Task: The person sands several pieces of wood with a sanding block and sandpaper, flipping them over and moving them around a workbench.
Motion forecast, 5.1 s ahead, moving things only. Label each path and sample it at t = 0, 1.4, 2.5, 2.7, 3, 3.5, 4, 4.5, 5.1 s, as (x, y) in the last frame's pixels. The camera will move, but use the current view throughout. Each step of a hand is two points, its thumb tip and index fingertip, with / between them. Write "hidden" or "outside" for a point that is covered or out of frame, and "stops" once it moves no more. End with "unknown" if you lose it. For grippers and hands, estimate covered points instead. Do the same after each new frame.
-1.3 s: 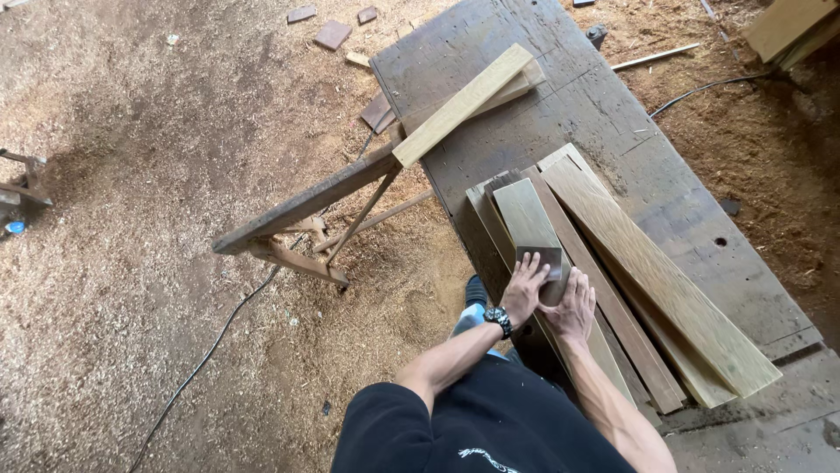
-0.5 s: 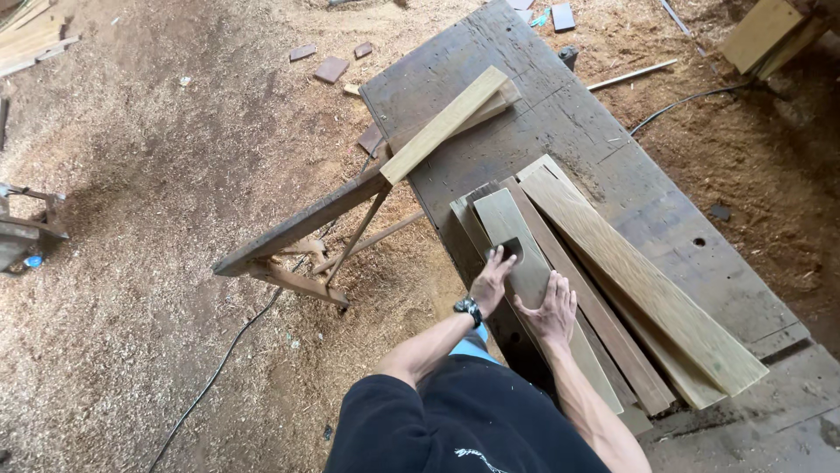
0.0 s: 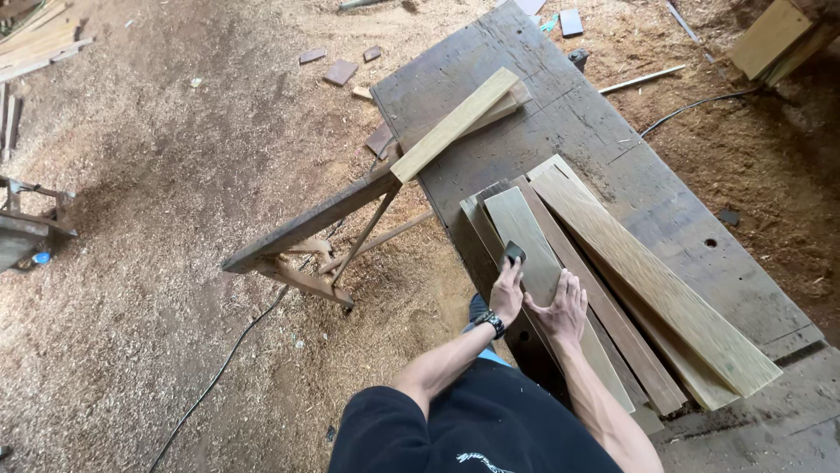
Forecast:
dark square of sandpaper: (512, 256) (481, 205) (477, 193) (478, 203) (474, 195) (484, 217) (500, 244) (509, 250) (492, 200)
pale greenish wooden plank: (558, 302) (548, 291) (547, 291) (542, 290) (539, 290) (538, 300) (543, 303) (532, 306) (527, 286)
left hand: (518, 274)/(520, 255) (491, 225)/(487, 206) (485, 198)/(486, 186) (486, 215)/(490, 200) (484, 212)/(486, 196) (487, 240)/(490, 214) (498, 260)/(509, 241) (499, 262)/(522, 254) (495, 209)/(509, 196)
right hand: (523, 298)/(568, 270) (523, 301)/(565, 271) (520, 297)/(561, 267) (517, 296)/(559, 267) (515, 296)/(554, 271) (512, 303)/(554, 275) (513, 303)/(556, 274) (510, 313)/(553, 285) (509, 308)/(553, 276)

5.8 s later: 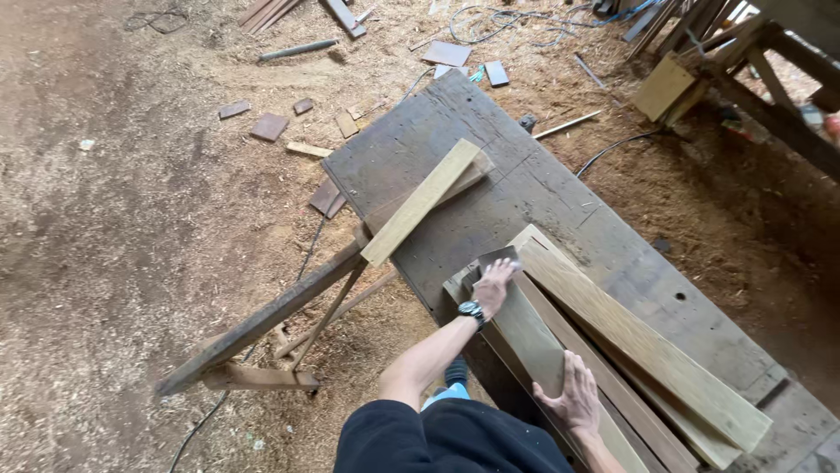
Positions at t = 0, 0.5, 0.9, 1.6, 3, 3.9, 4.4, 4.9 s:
dark square of sandpaper: (499, 263) (505, 256) (500, 274) (489, 268) (503, 301) (499, 295) (514, 318) (516, 329)
pale greenish wooden plank: (551, 368) (570, 371) (567, 373) (559, 368) (547, 342) (556, 353) (556, 348) (553, 355)
left hand: (501, 274)/(514, 259) (513, 266)/(518, 251) (506, 285)/(515, 268) (497, 281)/(507, 263) (518, 315)/(519, 299) (507, 310)/(513, 288) (520, 338)/(530, 318) (529, 348)/(532, 329)
right hand: (533, 384)/(572, 347) (548, 378)/(587, 344) (544, 380)/(580, 344) (536, 377)/(574, 343) (523, 353)/(563, 320) (529, 358)/(566, 323) stops

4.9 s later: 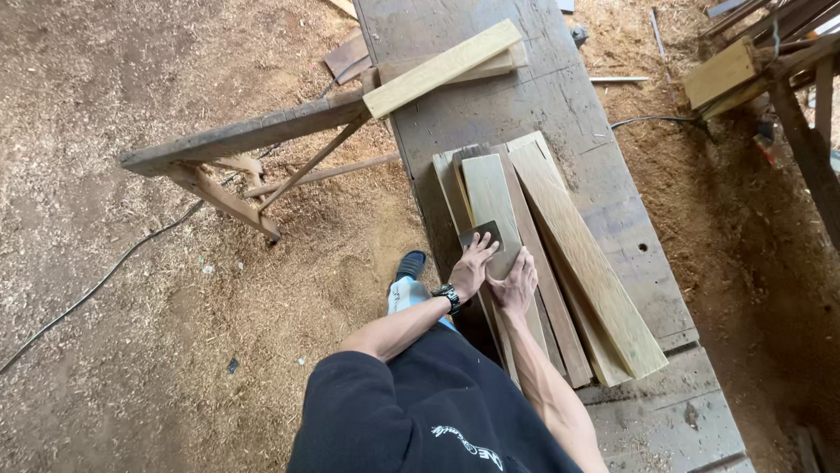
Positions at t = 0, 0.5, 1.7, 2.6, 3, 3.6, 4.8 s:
dark square of sandpaper: (482, 239) (479, 235) (480, 244) (474, 211) (484, 246) (479, 231) (464, 201)
left hand: (488, 259)/(497, 242) (483, 254)/(497, 238) (486, 261)/(491, 241) (477, 227)/(480, 203) (486, 266)/(497, 248) (484, 250)/(491, 231) (472, 210)/(471, 194)

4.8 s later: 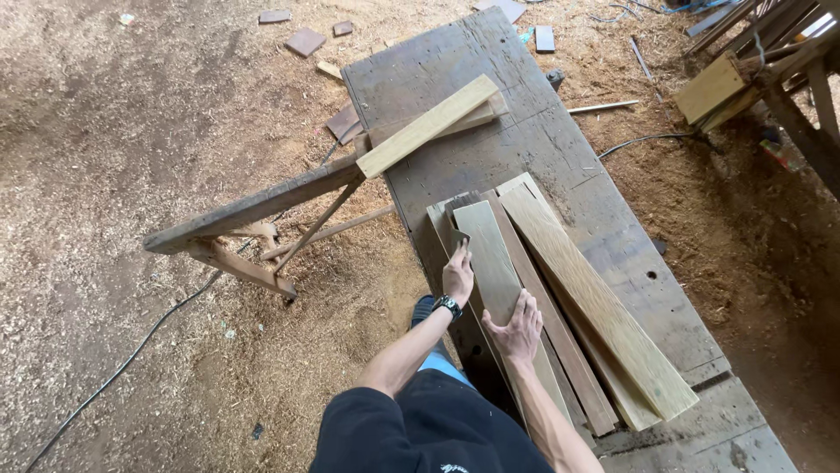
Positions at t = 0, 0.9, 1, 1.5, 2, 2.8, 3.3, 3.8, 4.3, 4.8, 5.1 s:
dark square of sandpaper: (459, 243) (444, 225) (454, 238) (453, 243) (467, 280) (482, 305) (490, 313) (501, 331) (480, 310) (488, 333) (479, 347)
pale greenish wooden plank: (511, 315) (500, 313) (500, 314) (499, 320) (499, 322) (491, 327) stops
left hand: (467, 252)/(465, 235) (454, 229)/(456, 226) (463, 243)/(463, 240) (461, 249)/(457, 234) (476, 294)/(476, 274) (487, 329)/(494, 301) (491, 327)/(504, 310) (501, 370)/(510, 339) (491, 337)/(485, 304) (477, 361)/(487, 336) (464, 370)/(481, 351)
right hand: (485, 314)/(528, 290) (481, 317)/(523, 291) (481, 315)/(523, 291) (481, 317)/(523, 292) (499, 310)/(520, 292) (497, 319)/(516, 297) (496, 326)/(506, 314) (511, 340)/(517, 337) (492, 308)/(494, 291) (489, 356)/(494, 329) (479, 381)/(493, 353)

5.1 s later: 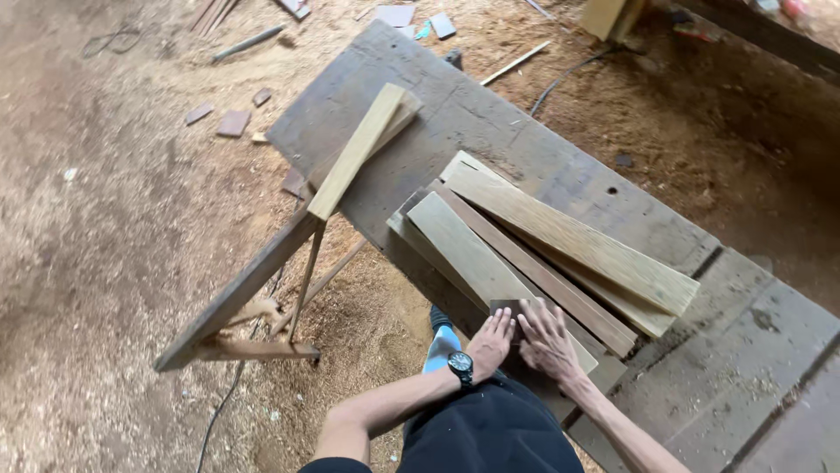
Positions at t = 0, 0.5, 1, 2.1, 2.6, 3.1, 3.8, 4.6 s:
dark square of sandpaper: (508, 314) (473, 279) (464, 253) (441, 214) (430, 212) (496, 273) (424, 188) (471, 235)
left hand: (504, 341)/(511, 317) (461, 299)/(473, 281) (464, 278)/(463, 261) (425, 240)/(434, 226) (421, 234)/(425, 222) (489, 301)/(490, 287) (415, 207)/(420, 200) (477, 260)/(472, 251)
right hand: (522, 344)/(522, 313) (472, 310)/(480, 278) (474, 279)/(467, 259) (438, 238)/(433, 222) (434, 233)/(426, 221) (507, 297)/(489, 286) (437, 199)/(422, 194) (494, 257)/(474, 246)

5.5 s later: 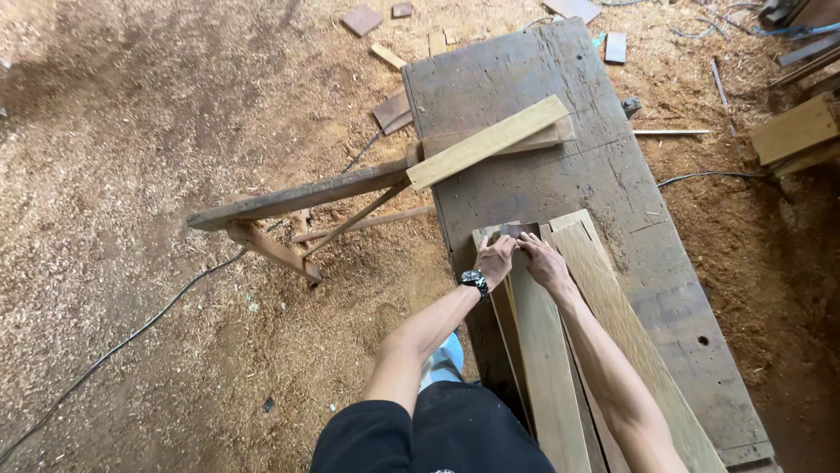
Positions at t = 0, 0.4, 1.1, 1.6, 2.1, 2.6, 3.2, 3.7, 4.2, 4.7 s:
dark square of sandpaper: (517, 235) (532, 281) (540, 271) (524, 210) (529, 252) (529, 239) (499, 211) (496, 239) (518, 335) (514, 296)
pale greenish wooden plank: (545, 355) (545, 355) (545, 355) (545, 355) (545, 355) (536, 375) (507, 312) (497, 274) (515, 271) (515, 271)
left hand: (510, 249)/(514, 246) (515, 299)/(520, 296) (530, 293)/(530, 285) (516, 225)/(516, 219) (529, 307)/(528, 276) (488, 404)/(544, 391) (480, 307)/(534, 316) (477, 316)/(500, 296) (491, 334)/(500, 320) (505, 337)/(510, 308)
right hand: (528, 263)/(516, 240) (539, 311)/(525, 283) (545, 300)/(534, 272) (535, 230)/(520, 212) (535, 280)/(528, 259) (541, 260)/(529, 242) (512, 230)/(500, 215) (508, 263)/(500, 246) (524, 366)/(517, 344) (522, 327)/(517, 305)

